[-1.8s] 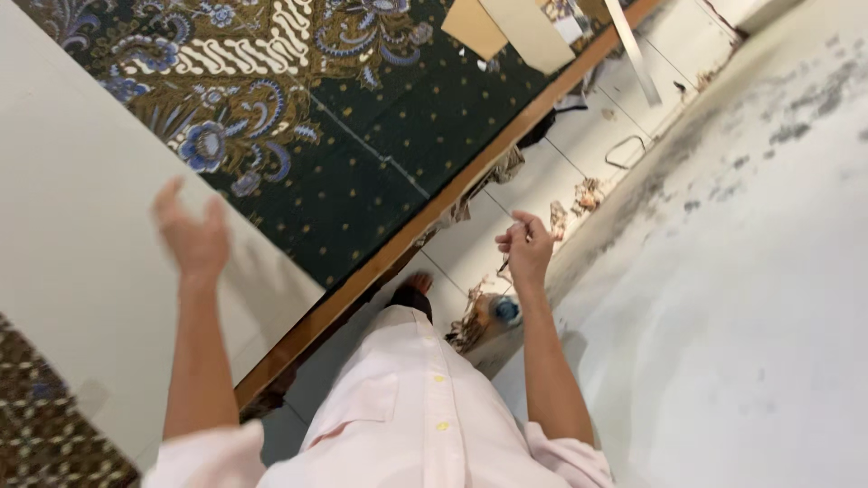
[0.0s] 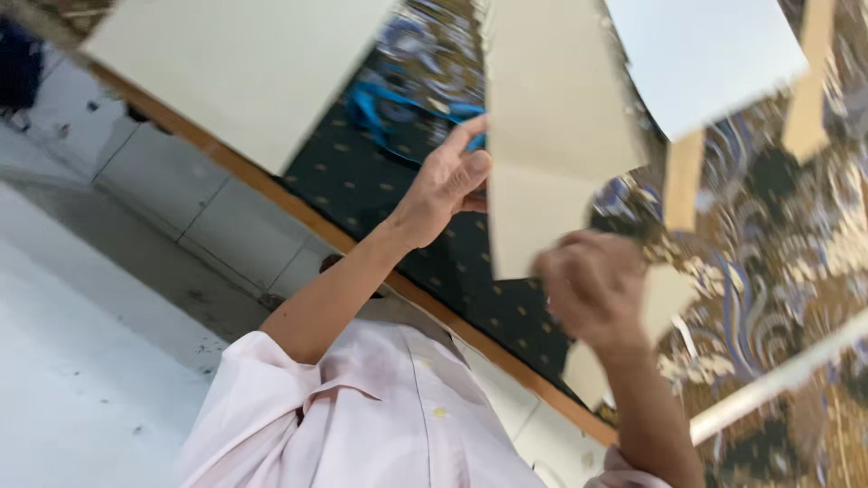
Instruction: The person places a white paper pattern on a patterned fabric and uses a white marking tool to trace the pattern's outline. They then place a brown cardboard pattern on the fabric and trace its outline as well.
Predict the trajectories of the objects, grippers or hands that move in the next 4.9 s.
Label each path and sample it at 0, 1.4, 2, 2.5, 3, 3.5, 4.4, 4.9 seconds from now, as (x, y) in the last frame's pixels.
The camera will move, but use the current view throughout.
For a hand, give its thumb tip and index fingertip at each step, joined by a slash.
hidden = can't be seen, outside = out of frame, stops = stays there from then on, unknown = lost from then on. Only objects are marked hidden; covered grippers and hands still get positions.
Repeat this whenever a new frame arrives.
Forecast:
brown cardboard pattern marked 3L: (549, 115) outside outside outside outside outside outside outside
left hand: (481, 166)/(487, 127) outside outside outside outside outside outside outside
right hand: (572, 266)/(568, 260) outside outside outside outside outside outside outside

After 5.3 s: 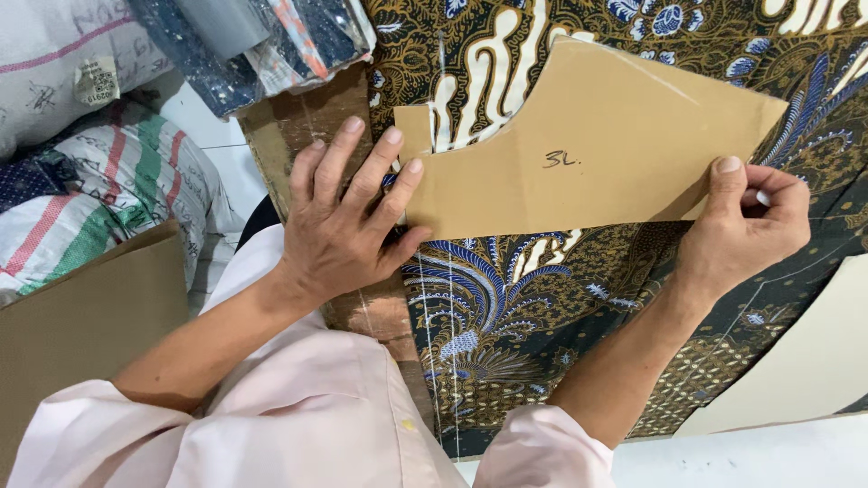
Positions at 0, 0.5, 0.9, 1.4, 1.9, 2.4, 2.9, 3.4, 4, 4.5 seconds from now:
small white tailor's chalk: (762, 198) (768, 193) (779, 179) (775, 184) (781, 178) (783, 175) (778, 177) (781, 175) (784, 173) hidden
right hand: (729, 167)/(733, 183) (738, 153)/(749, 172) (741, 142)/(752, 159) (738, 147)/(748, 165) (744, 146)/(751, 162) (740, 141)/(757, 155) (738, 148)/(746, 160) (739, 150)/(749, 159) (741, 147)/(752, 152) (563, 127)/(624, 83)

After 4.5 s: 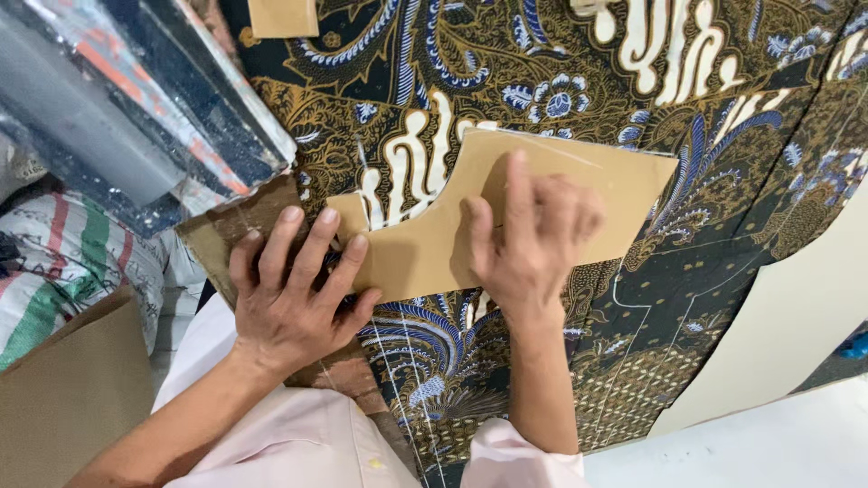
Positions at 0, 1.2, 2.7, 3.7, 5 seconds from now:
brown cardboard pattern marked 3L: (499, 210) (489, 220) (430, 246) stops
small white tailor's chalk: hidden hidden (439, 183) (461, 117) (399, 211)
right hand: (486, 195)/(531, 158) (568, 186)/(622, 158) (446, 186)/(450, 179) (473, 117)/(471, 118) (414, 222)/(400, 213)

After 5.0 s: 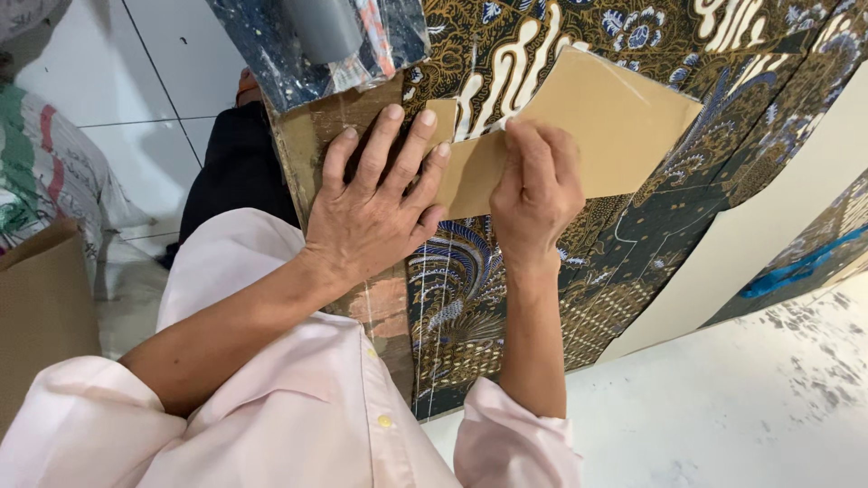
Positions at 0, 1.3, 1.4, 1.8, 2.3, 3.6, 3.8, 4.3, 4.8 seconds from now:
brown cardboard pattern marked 3L: (583, 136) (583, 136) (583, 136) (583, 136) (583, 136) (564, 180) stops
small white tailor's chalk: (506, 122) (460, 139) (457, 139) (511, 136) (500, 112) hidden hidden (585, 57) (639, 114)
right hand: (515, 134)/(513, 123) (462, 146)/(468, 140) (461, 144)/(468, 136) (517, 141)/(522, 133) (511, 118)/(512, 112) (536, 187)/(537, 188) (561, 184)/(564, 181) (593, 64)/(604, 49) (632, 125)/(636, 120)

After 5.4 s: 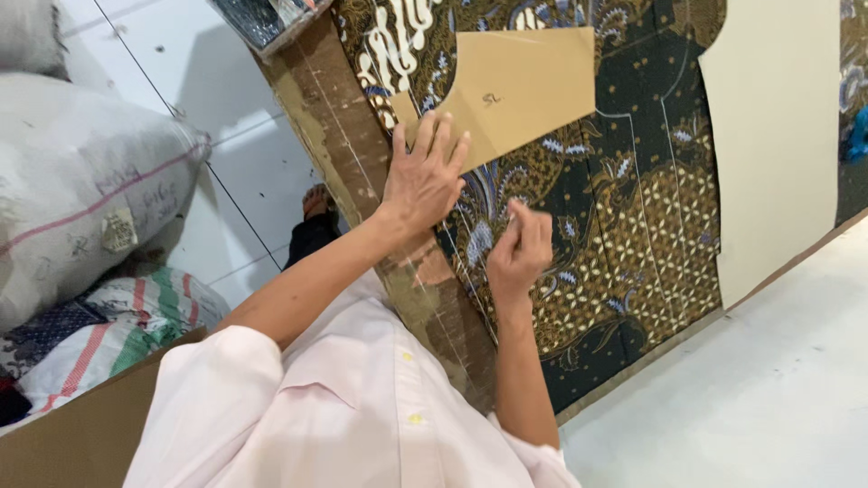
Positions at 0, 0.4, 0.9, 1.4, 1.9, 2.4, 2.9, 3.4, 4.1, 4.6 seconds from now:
brown cardboard pattern marked 3L: (505, 92) (535, 217) (571, 260) (485, 78) (491, 32) (483, 29) (479, 24) (472, 16) (472, 20) (474, 8)
small white tailor's chalk: (502, 212) (510, 333) (534, 242) (562, 132) hidden hidden hidden hidden hidden hidden
left hand: (454, 178)/(458, 137) (473, 296)/(474, 277) (455, 366)/(437, 323) (387, 129)/(370, 89) (393, 100)/(370, 67) (407, 114)/(399, 79) (403, 111)/(396, 77) (400, 103)/(390, 68) stops
right hand: (520, 218)/(514, 203) (523, 337)/(514, 324) (553, 318)/(557, 303) (561, 123)/(561, 109) (516, 37)/(517, 37) (520, 8)/(518, 12) (476, 22)/(476, 21) (459, 20)/(460, 22) (461, 23)/(461, 24) (498, 21)/(496, 25)

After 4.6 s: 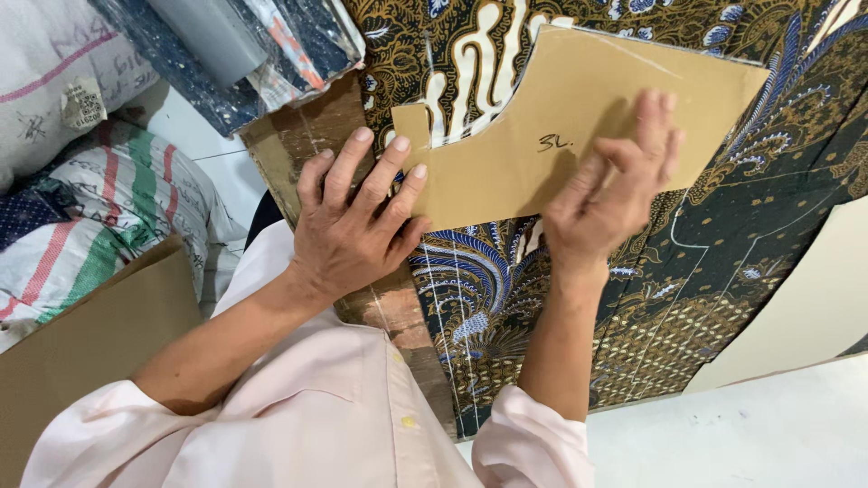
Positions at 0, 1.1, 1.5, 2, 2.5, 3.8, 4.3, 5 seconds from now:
brown cardboard pattern marked 3L: (576, 129) (576, 136) (579, 135) (578, 134) (580, 133) (567, 168) stops
small white tailor's chalk: hidden hidden hidden hidden hidden (548, 41) (534, 31) (535, 57)
right hand: (603, 143)/(598, 144) (631, 163)/(630, 161) (621, 165)/(618, 163) (618, 164)/(614, 163) (624, 161)/(622, 156) (558, 47)/(566, 28) (545, 43)/(547, 26) (547, 61)/(551, 51)

